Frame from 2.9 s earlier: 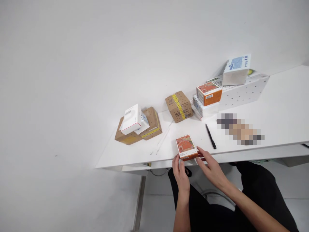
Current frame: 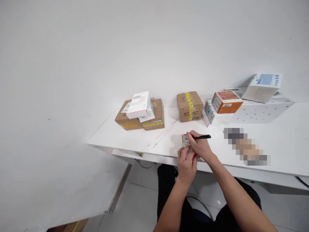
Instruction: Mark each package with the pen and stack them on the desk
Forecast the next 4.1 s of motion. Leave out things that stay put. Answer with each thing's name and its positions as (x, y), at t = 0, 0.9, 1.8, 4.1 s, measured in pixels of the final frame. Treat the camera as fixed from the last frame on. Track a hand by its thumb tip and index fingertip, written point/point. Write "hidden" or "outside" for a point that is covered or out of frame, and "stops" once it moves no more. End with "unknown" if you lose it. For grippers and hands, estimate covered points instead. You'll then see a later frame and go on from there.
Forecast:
black pen: (199, 137) (222, 140) (203, 144) (203, 144)
smartphone with portrait on its case: (245, 147) (245, 147) (245, 147) (203, 166)
right hand: (187, 133)/(192, 141) (208, 130)/(206, 134) (218, 141)/(217, 133) (206, 155)/(199, 156)

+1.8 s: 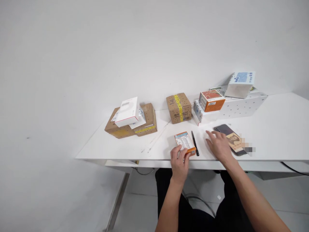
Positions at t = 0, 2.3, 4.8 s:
smartphone with portrait on its case: (232, 140) (194, 166) (222, 141)
right hand: (208, 138)/(207, 131) (197, 154)/(189, 156) (217, 143)/(219, 136)

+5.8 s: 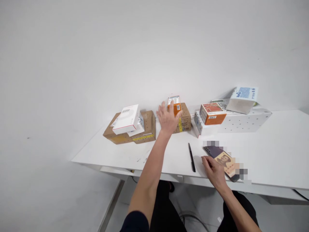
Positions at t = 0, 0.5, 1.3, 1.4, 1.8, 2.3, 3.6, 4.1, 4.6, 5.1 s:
white power bank box: (126, 119) (128, 117) (174, 164) (175, 164) (176, 164) (177, 162) (174, 159) stops
left hand: (179, 111)/(171, 101) (138, 125)/(126, 120) (186, 191)/(175, 175) (181, 191)/(168, 176) (163, 179)/(169, 181) (170, 182)/(171, 179) (168, 181)/(170, 173) stops

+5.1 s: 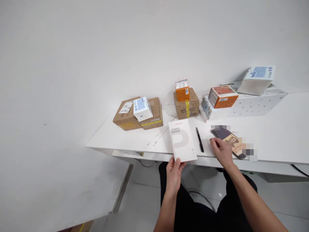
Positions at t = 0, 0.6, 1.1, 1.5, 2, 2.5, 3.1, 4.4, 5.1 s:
black pen: (200, 140) (199, 137) (207, 137) (211, 136) (211, 137) (209, 137) (221, 139) (212, 137) (211, 137)
white power bank box: (182, 140) (184, 143) (181, 140) (187, 141) (186, 141) (179, 140) (193, 145) (200, 143) (200, 143)
left hand: (179, 158)/(179, 154) (179, 157)/(179, 157) (182, 157)/(176, 151) (190, 163)/(184, 155) (179, 154)/(176, 157) (174, 155)/(166, 152) (199, 166)/(201, 160) (210, 161)/(208, 155) (210, 161)/(207, 155)
right hand: (211, 140)/(211, 142) (199, 140)/(198, 133) (207, 138)/(206, 133) (210, 136)/(210, 131) (212, 139)/(208, 136) (208, 139)/(207, 136) (216, 135)/(220, 137) (202, 135)/(203, 140) (201, 135)/(202, 140)

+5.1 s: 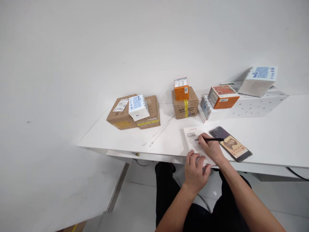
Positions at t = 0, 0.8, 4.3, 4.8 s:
black pen: (210, 140) (201, 141) stops
smartphone with portrait on its case: (231, 144) (231, 144) (187, 154) (235, 146)
white power bank box: (198, 146) (184, 142) hidden (185, 141)
left hand: (209, 165)/(206, 158) (188, 159)/(188, 154) unknown
right hand: (200, 137)/(200, 142) (204, 140)/(195, 133) (191, 144)/(175, 144) (232, 139)/(228, 133)

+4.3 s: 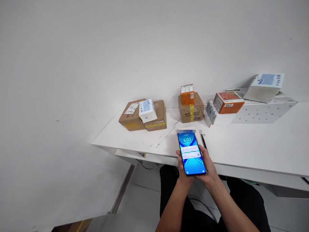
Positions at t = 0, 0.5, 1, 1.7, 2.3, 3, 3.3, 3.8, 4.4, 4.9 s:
smartphone with portrait on its case: (192, 153) (239, 149) (237, 142) (242, 144) stops
white power bank box: hidden (190, 143) (182, 144) (222, 109) (237, 93) stops
white and blue tissue pack: (148, 111) (148, 111) (148, 111) (148, 111) (147, 107) (185, 147) (185, 146) (183, 147) (185, 147) (186, 147)
right hand: (196, 145)/(181, 145) (237, 142)/(234, 137) (229, 145)/(236, 140) (235, 123)/(236, 117) (264, 99)/(262, 102) (197, 154)/(195, 149) (191, 158)/(190, 148) (195, 157)/(192, 151) (197, 157)/(193, 150) (201, 153)/(195, 150)

